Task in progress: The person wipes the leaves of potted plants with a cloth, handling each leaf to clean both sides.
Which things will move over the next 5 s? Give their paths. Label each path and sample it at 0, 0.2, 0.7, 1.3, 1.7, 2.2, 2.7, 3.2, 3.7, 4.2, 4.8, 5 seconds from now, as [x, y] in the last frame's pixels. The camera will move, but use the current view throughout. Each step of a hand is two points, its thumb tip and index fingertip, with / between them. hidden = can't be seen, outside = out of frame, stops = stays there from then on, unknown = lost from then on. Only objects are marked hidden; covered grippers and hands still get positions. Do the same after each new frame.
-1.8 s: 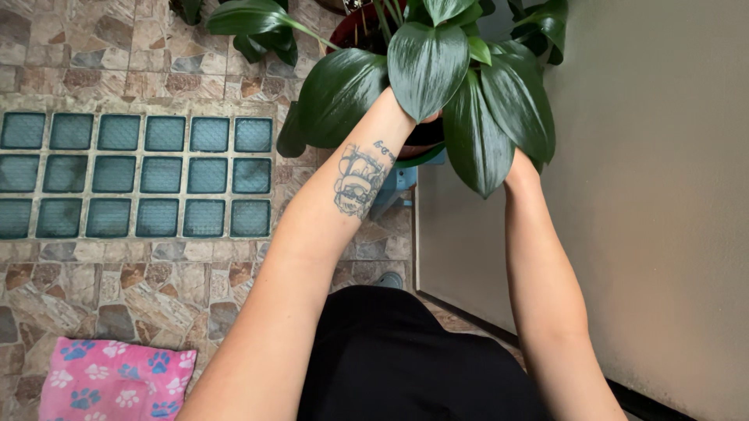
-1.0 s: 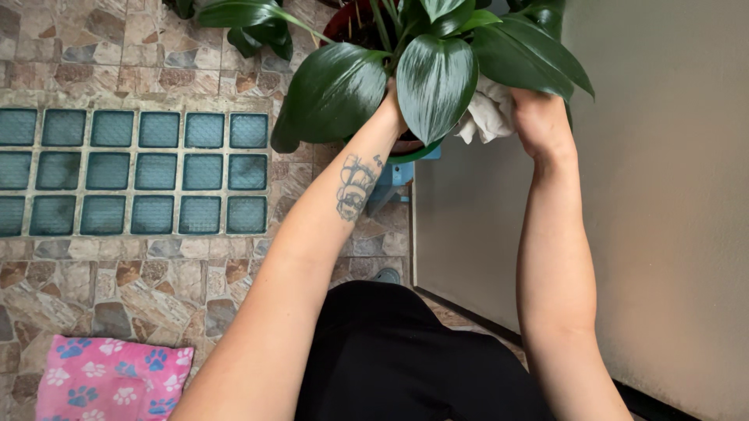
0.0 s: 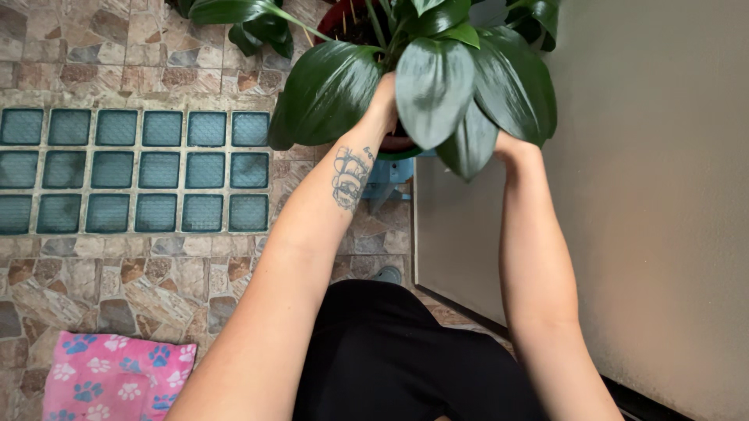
white cloth: hidden hidden hidden hidden hidden [449, 179] [417, 172] [503, 107] [466, 62] [453, 90] [437, 124] [440, 135]
left hand: [420, 72]/[432, 73] [413, 69]/[430, 73] [409, 60]/[430, 68] [409, 74]/[421, 66] [421, 80]/[429, 74] [365, 68]/[392, 74] [395, 57]/[410, 53] [428, 55]/[445, 61] [422, 44]/[443, 54] [408, 18]/[433, 22] [380, 15]/[410, 8] [378, 31]/[405, 26]
right hand: [473, 106]/[470, 87] [462, 98]/[461, 78] [439, 107]/[440, 84] [435, 144]/[439, 122] [437, 167]/[439, 154] [468, 159]/[471, 146] [413, 160]/[407, 130] [515, 79]/[515, 53] [464, 39]/[469, 16] [449, 29]/[460, 3] [436, 104]/[435, 72] [436, 136]/[434, 112]

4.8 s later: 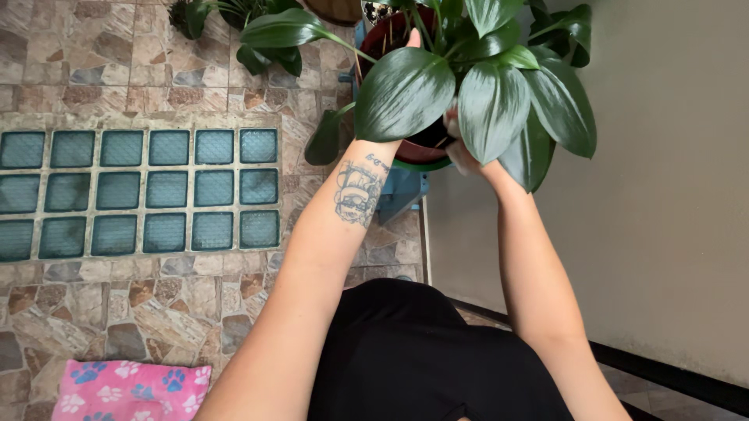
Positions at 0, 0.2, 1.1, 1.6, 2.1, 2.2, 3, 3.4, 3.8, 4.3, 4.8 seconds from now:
white cloth: [458, 150] [460, 160] [454, 205] [442, 221] [454, 231] [453, 227] [457, 225] [441, 221] [428, 242] [477, 174] [442, 121]
broad-leaved plant in red pot: [441, 76] [441, 76] [447, 94] [440, 93] [439, 95] [439, 97] [426, 99] [425, 106] [422, 107] [443, 79] [443, 79]
left hand: [399, 48]/[429, 40] [397, 62]/[423, 56] [418, 139]/[403, 123] [391, 128]/[387, 123] [380, 124]/[380, 117] [379, 118]/[372, 102] [367, 123]/[366, 112] [345, 85]/[344, 70] [328, 109]/[326, 91] [425, 195]/[429, 200] [404, 148]/[416, 158]
right hand: [456, 130]/[455, 100] [456, 161]/[454, 137] [471, 193]/[463, 181] [465, 195]/[459, 188] [476, 195]/[471, 182] [481, 193]/[470, 181] [471, 194]/[466, 181] [451, 205]/[442, 192] [435, 232]/[427, 221] [489, 163]/[482, 143] [442, 105]/[439, 91]

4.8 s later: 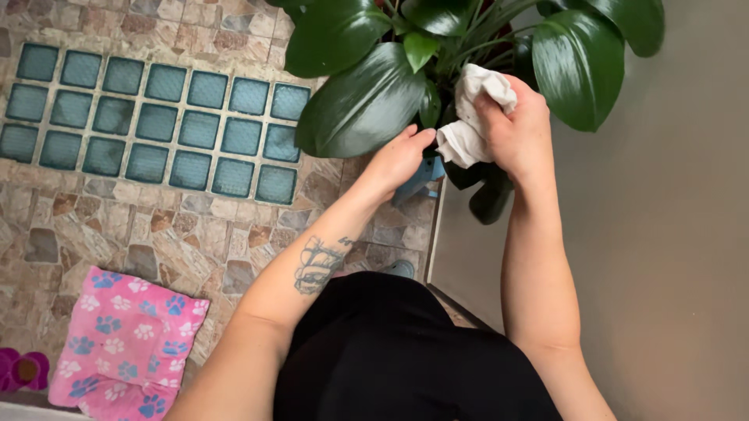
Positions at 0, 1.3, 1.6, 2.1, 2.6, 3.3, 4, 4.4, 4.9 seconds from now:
white cloth: [474, 115] [439, 134] [438, 183] [466, 156] [452, 145] [432, 150] [437, 203] [528, 186] [574, 122]
left hand: [431, 132]/[444, 145] [399, 86]/[420, 77] [390, 86]/[415, 78] [375, 89]/[402, 78] [374, 86]/[404, 72] [376, 87]/[408, 75] [378, 91]/[410, 81] [442, 137]/[442, 148] [467, 138]/[478, 137]
right hand: [479, 97]/[481, 79] [447, 152]/[433, 121] [445, 180]/[431, 150] [483, 144]/[484, 110] [460, 134]/[457, 106] [432, 142]/[438, 101] [452, 189]/[437, 173] [552, 173]/[547, 147] [601, 128]/[602, 98]

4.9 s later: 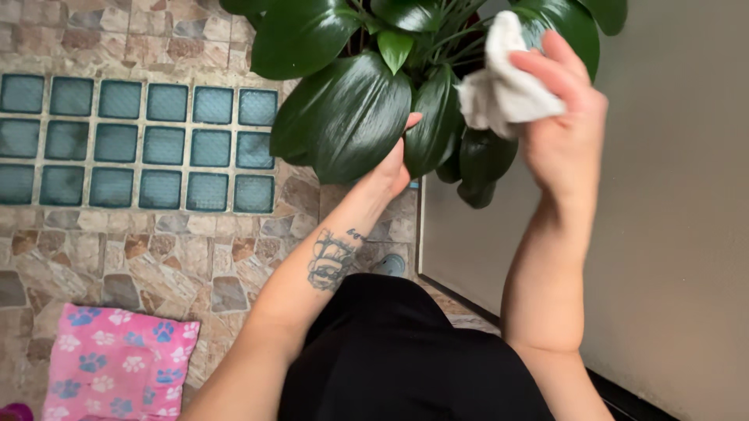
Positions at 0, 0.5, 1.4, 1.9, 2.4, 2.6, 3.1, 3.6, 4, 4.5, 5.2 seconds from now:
white cloth: [501, 84] [468, 91] [500, 217] [593, 165] [557, 126] [541, 102] [496, 105] [504, 171] [593, 189] [513, 194] [551, 153]
left hand: [417, 118]/[428, 116] [435, 94]/[472, 80] [433, 92]/[459, 82] [463, 172]/[441, 153] [492, 139]/[486, 122] [476, 100]/[500, 98] [430, 82]/[505, 78] [422, 78]/[503, 76] [437, 81]/[511, 92] [476, 174]/[485, 154] [475, 155]/[489, 141]
right hand: [526, 86]/[521, 57] [481, 127]/[465, 80] [523, 214]/[499, 191] [626, 158]/[609, 134] [579, 137]/[566, 101] [556, 126]/[542, 85] [485, 141]/[477, 98] [515, 208]/[491, 181] [637, 212]/[604, 191] [529, 213]/[511, 193] [571, 163]/[556, 133]

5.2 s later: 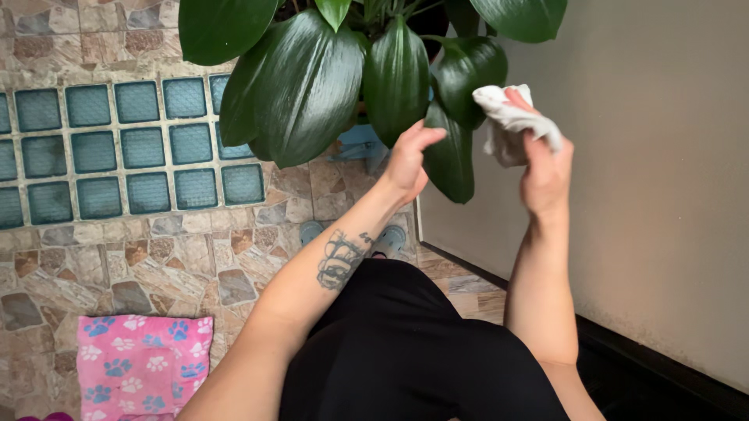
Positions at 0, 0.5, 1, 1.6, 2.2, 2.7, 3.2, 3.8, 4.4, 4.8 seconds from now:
white cloth: [511, 122] [466, 146] [471, 205] [484, 120] [433, 126] [428, 189] [415, 210] [498, 128] [496, 121] [476, 110]
left hand: [439, 133]/[452, 117] [407, 110]/[461, 107] [437, 131]/[446, 101] [429, 142]/[435, 113] [370, 111]/[441, 99] [368, 107]/[443, 102] [422, 78]/[467, 85] [417, 142]/[415, 154] [420, 115]/[423, 107] [409, 101]/[403, 83]
right hand: [531, 129]/[514, 100] [446, 180]/[439, 144] [484, 215]/[465, 197] [492, 130]/[484, 102] [425, 160]/[420, 116] [435, 229]/[415, 201] [420, 214]/[408, 199] [533, 128]/[504, 104] [534, 116]/[503, 95] [505, 101]/[479, 81]

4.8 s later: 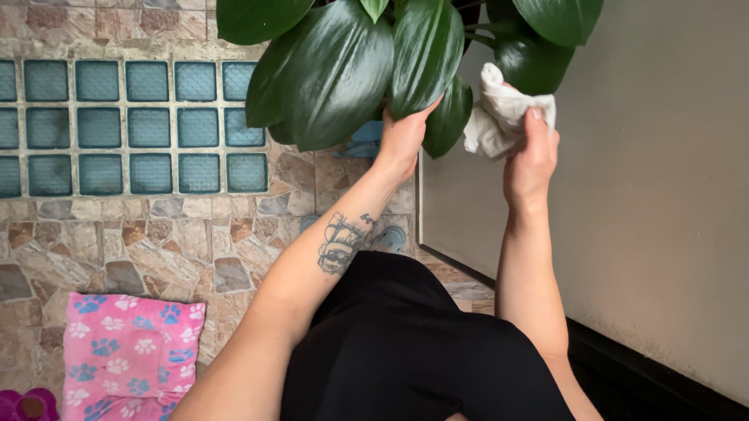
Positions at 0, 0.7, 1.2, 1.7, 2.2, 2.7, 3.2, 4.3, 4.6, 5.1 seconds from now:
white cloth: [503, 115] [450, 89] [444, 125] [441, 181] [474, 181] [448, 178] [421, 164] [457, 152] hidden hidden
broad-leaved plant in red pot: [406, 21] [406, 21] [406, 21] [406, 21] [406, 21] [406, 21] hidden [444, 43] [436, 34] [432, 26]
left hand: [435, 99]/[431, 81] [400, 68]/[469, 79] [390, 65]/[469, 77] [382, 65]/[451, 68] [388, 122]/[398, 123] unknown
right hand: [535, 108]/[509, 86] [446, 122]/[439, 86] [440, 152]/[435, 119] [477, 184]/[444, 172] [534, 175]/[494, 146] [493, 165]/[463, 147] [447, 141]/[427, 139] [489, 124]/[483, 114] [512, 89]/[508, 77] [511, 77]/[508, 63]

